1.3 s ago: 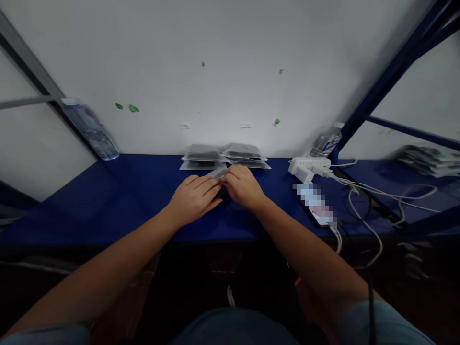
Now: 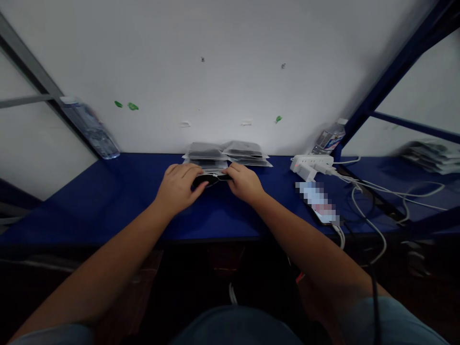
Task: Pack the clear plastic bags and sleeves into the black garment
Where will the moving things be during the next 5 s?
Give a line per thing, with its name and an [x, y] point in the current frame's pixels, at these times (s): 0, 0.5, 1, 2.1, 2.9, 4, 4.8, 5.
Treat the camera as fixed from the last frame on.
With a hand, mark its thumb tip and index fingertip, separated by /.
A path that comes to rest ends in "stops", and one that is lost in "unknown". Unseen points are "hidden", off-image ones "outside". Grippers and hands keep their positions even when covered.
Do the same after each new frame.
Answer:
left hand: [208, 182]/[206, 174] [211, 183]/[213, 182] [215, 188]/[218, 189] [213, 187]/[216, 189] [213, 186]/[217, 188] [215, 187]/[216, 189] [213, 182]/[213, 184] [215, 185]/[215, 180]
right hand: [230, 179]/[221, 175] [223, 184]/[218, 177] [225, 185]/[223, 179] [227, 186]/[221, 180] [222, 185]/[221, 186] [217, 188]/[218, 188] [220, 181]/[220, 185] [220, 180]/[220, 185]

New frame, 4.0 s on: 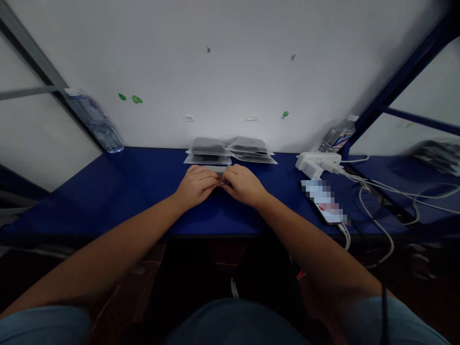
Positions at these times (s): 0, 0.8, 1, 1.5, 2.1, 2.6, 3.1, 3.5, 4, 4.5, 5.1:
left hand: [219, 183]/[219, 185] [217, 178]/[216, 180] [219, 181]/[219, 175] [214, 178]/[217, 182] [213, 179]/[217, 183] [217, 180]/[218, 181] [214, 180]/[217, 184] [213, 177]/[216, 181] [218, 180]/[218, 180] [214, 179]/[215, 185] [215, 180]/[217, 184]
right hand: [221, 184]/[222, 184] [223, 177]/[224, 181] [223, 176]/[224, 181] [223, 180]/[220, 182] [218, 184]/[219, 182] [221, 180]/[221, 181] [223, 180]/[222, 181] [221, 182]/[220, 179] [225, 175]/[225, 181] [224, 180]/[220, 181] [220, 183]/[219, 183]

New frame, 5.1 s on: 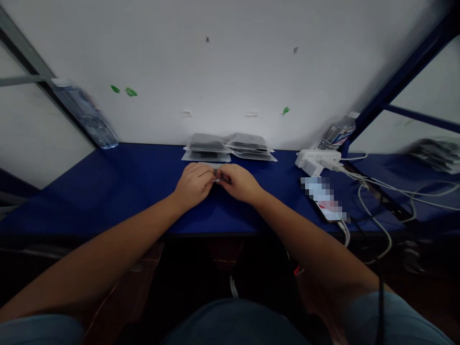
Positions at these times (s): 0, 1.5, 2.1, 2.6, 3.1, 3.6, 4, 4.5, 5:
frosted plastic bag containing black garment: [216, 170] [221, 169] [225, 171] [224, 171] [225, 170] [218, 169] [213, 168] [211, 170] [219, 131]
left hand: [214, 177]/[216, 181] [222, 172]/[222, 170] [226, 168]/[226, 167] [224, 162]/[222, 166] [222, 162]/[221, 168] [226, 166]/[225, 167] [221, 163]/[218, 168] [213, 174]/[219, 165] [213, 139]/[224, 127]
right hand: [219, 180]/[218, 181] [227, 170]/[227, 175] [229, 166]/[227, 166] [228, 163]/[228, 162] [233, 162]/[230, 162] [231, 165]/[227, 164] [238, 163]/[235, 164] [240, 167]/[236, 164] [235, 184]/[235, 171]

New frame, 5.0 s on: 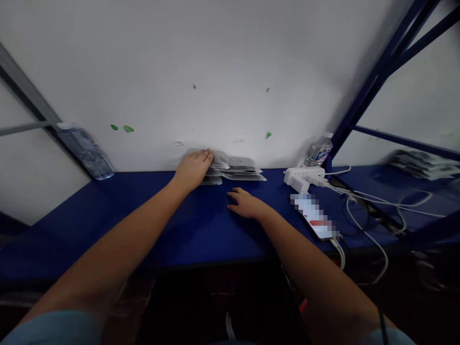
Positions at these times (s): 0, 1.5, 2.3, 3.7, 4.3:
frosted plastic bag containing black garment: [208, 159] [199, 167] stops
left hand: [203, 166]/[213, 155] [215, 205]/[207, 190] [217, 206]/[209, 190] [217, 206]/[210, 190] [211, 199]/[207, 188]

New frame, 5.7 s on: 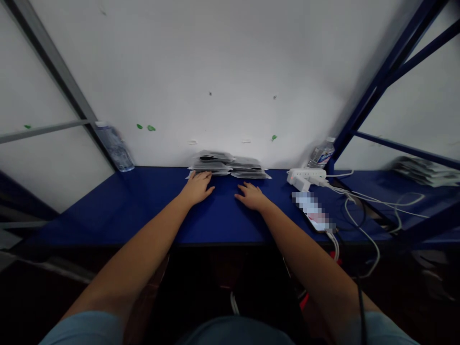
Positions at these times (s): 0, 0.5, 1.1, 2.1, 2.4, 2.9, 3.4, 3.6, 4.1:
frosted plastic bag with white label: [209, 173] [214, 176] [223, 203] [221, 222] [221, 222] [216, 217] [215, 215] [207, 208] [206, 208]
folded black garment: hidden hidden [223, 202] [221, 216] [221, 216] [217, 212] [216, 210] [208, 204] [207, 205]
left hand: [213, 187]/[214, 176] [215, 186]/[224, 184] [237, 201]/[243, 201] [228, 191]/[225, 196] [227, 188]/[226, 193] [224, 184]/[221, 190] [221, 182]/[221, 184] [213, 175]/[214, 177] [213, 176]/[215, 178]
right hand: [235, 195]/[238, 185] [238, 188]/[239, 177] [239, 189]/[234, 188] [228, 188]/[229, 192] [228, 189]/[231, 196] [227, 191]/[230, 197] [225, 194]/[230, 201] [222, 204]/[228, 210] [223, 211]/[227, 216]

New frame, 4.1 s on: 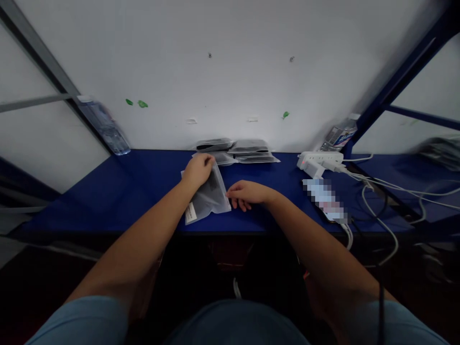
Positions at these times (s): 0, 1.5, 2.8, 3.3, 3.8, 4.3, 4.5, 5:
frosted plastic bag with white label: [206, 195] [208, 199] [211, 199] [186, 196] [174, 192] [168, 192] stops
folded black garment: [207, 191] [214, 195] [230, 190] [248, 188] [246, 190] [238, 188] [232, 190] [228, 191]
left hand: [214, 160]/[215, 162] [222, 203]/[221, 180] [231, 206]/[225, 188] [205, 211]/[202, 189] [196, 198]/[194, 182] [224, 179]/[229, 175] [223, 178]/[229, 173] [212, 179]/[220, 177]
right hand: [225, 198]/[230, 203] [221, 193]/[218, 193] [234, 192]/[231, 179] [237, 185]/[237, 171] [230, 186]/[230, 175] [239, 191]/[233, 179] [229, 189]/[227, 178] [221, 207]/[213, 189]

